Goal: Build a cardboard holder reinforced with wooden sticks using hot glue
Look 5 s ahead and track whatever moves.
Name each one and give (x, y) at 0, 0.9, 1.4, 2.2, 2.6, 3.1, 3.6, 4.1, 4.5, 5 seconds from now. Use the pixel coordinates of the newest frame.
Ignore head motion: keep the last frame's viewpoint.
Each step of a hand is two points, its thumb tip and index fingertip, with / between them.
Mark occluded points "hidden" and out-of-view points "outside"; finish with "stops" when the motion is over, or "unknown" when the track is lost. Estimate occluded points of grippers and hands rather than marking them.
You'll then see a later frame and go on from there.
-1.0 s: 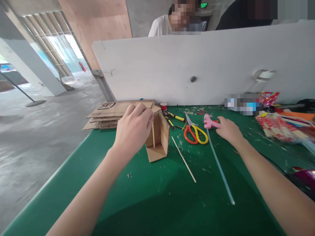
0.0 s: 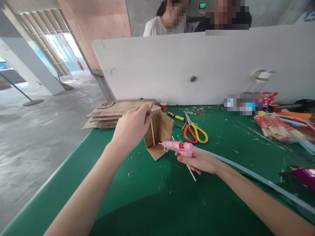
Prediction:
pink hot glue gun: (179, 147) (168, 146) (166, 144) stops
left hand: (148, 115)/(150, 115) (150, 118)/(150, 120) (147, 117)/(148, 118) (148, 119)/(148, 122) (149, 120)/(149, 123) (150, 121)/(150, 123) (151, 121)/(151, 124) (151, 122)/(152, 123) (151, 121)/(151, 123) (150, 121)/(151, 121)
right hand: (176, 157)/(171, 148) (166, 154)/(164, 146) (163, 153)/(163, 153) (164, 151)/(172, 155) (163, 152)/(171, 155) (163, 151)/(174, 155) stops

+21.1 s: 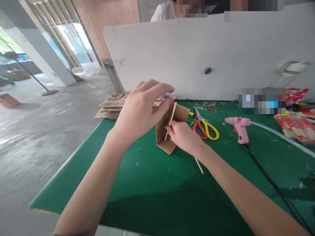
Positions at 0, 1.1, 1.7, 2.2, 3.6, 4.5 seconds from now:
left hand: (169, 100)/(175, 94) (169, 109)/(175, 108) (166, 108)/(174, 107) (164, 109)/(172, 109) (165, 109)/(170, 111) (163, 109)/(169, 112)
right hand: (167, 126)/(166, 130) (165, 128)/(165, 129) (164, 128)/(164, 130) (164, 129)/(164, 131) (176, 131)/(178, 139) (164, 128)/(163, 132)

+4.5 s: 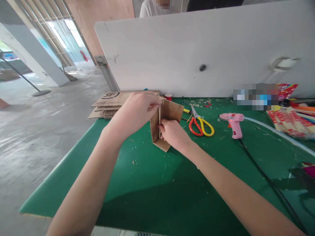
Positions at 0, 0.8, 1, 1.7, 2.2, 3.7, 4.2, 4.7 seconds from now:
thin wooden stick: (160, 121) (160, 120) (160, 120) (164, 121) (168, 119) (164, 118) stops
left hand: (157, 106)/(163, 109) (160, 116)/(160, 94) (161, 121)/(150, 99) (153, 141)/(150, 144) (159, 140)/(157, 138) (158, 142)/(160, 140) (155, 140)/(153, 144) (155, 141)/(155, 142)

